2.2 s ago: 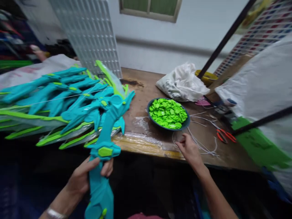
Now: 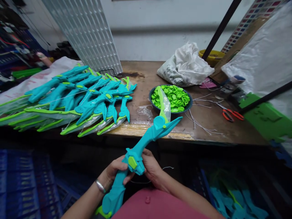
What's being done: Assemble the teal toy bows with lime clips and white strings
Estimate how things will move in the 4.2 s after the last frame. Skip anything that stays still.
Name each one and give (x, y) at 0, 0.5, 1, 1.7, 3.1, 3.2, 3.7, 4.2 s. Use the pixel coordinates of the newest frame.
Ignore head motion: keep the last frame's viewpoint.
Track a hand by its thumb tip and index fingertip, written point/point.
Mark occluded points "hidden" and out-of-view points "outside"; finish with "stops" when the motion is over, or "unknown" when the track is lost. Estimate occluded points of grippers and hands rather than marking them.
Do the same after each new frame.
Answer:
teal toy bow: (133, 162) (137, 151) (60, 167) (52, 196) (82, 188) (97, 185) (129, 169) (123, 177)
white string: (148, 181) (140, 166) (131, 150) (152, 143) (150, 145) (159, 147) (186, 150) (159, 159)
left hand: (126, 167)/(139, 167) (140, 179)/(136, 162) (69, 171)/(61, 156) (95, 166)/(86, 169) (109, 177)/(110, 158) (116, 188)/(107, 150) (55, 174)/(72, 156) (25, 181)/(66, 173)

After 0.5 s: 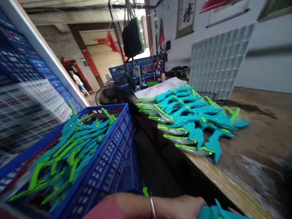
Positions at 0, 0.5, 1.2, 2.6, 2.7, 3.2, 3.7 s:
teal toy bow: (218, 212) (171, 158) (165, 174) (170, 186) (173, 194) (198, 218) outside
white string: outside (233, 213) outside outside outside outside outside
left hand: outside (177, 168)/(173, 150) (189, 183)/(180, 175) (191, 205)/(194, 187) outside/(188, 173) (151, 151)/(157, 147) (149, 145)/(158, 158)

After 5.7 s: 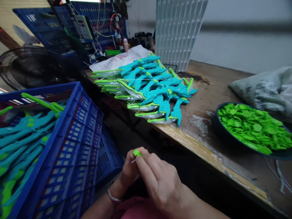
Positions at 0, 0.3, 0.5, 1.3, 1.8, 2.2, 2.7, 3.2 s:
teal toy bow: hidden hidden (160, 193) (167, 193) (169, 195) (166, 195) (169, 195) (171, 198)
white string: (134, 161) (207, 193) (199, 177) (221, 192) (220, 189) (225, 192) (223, 189) (224, 190)
right hand: (142, 171)/(135, 159) (147, 159)/(143, 151) (147, 152)/(144, 151) (151, 152)/(151, 156) (150, 155)/(154, 159) (157, 156)/(153, 160) (155, 153)/(157, 158) (157, 158)/(155, 162)

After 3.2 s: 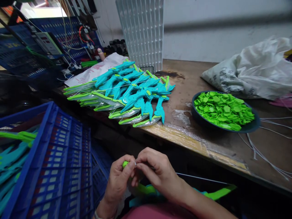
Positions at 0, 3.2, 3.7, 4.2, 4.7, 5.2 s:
teal toy bow: (167, 198) (137, 81) stops
teal toy bow: hidden outside outside (152, 89) (150, 108) (146, 132)
left hand: (133, 160)/(133, 170) outside outside (150, 56)/(155, 55) (143, 100)/(144, 98) (137, 129)/(140, 125)

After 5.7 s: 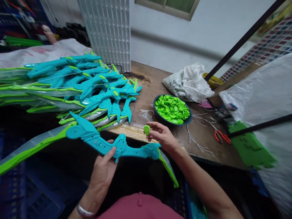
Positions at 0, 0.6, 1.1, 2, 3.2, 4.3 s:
teal toy bow: (120, 147) (125, 152) (127, 154) (129, 158) (129, 158) (123, 157)
lime clip: (146, 130) (136, 153) (132, 156) (131, 159) (130, 162) (122, 160)
left hand: (116, 145)/(112, 140) (124, 153)/(118, 147) (126, 156)/(123, 146) (131, 164)/(127, 149) (129, 165)/(122, 156) (121, 159)/(118, 151)
right hand: (148, 130)/(146, 125) (137, 152)/(138, 148) (134, 157)/(128, 155) (130, 161)/(132, 143) (127, 163)/(131, 153) (165, 112)/(166, 114)

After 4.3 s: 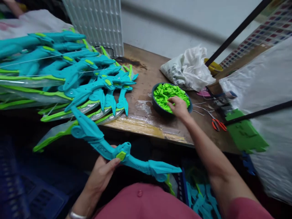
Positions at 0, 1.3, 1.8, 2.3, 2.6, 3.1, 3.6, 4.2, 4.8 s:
teal toy bow: (122, 153) (121, 200) (119, 209) (119, 214) (119, 217) (119, 217) (120, 218) (121, 203) (122, 203)
lime clip: hidden (121, 178) (119, 192) (119, 197) (120, 201) (119, 203) (120, 203) (119, 191) (122, 191)
left hand: (119, 156)/(116, 147) outside/(113, 193) outside/(103, 218) outside/(106, 218) outside outside/(108, 216) outside/(112, 212) outside/(113, 196) outside/(114, 192)
right hand: (165, 102)/(166, 105) (127, 180)/(124, 183) (125, 201)/(121, 202) (128, 216)/(123, 218) outside outside/(121, 214) (120, 213)/(118, 208) outside/(123, 199) outside/(127, 193)

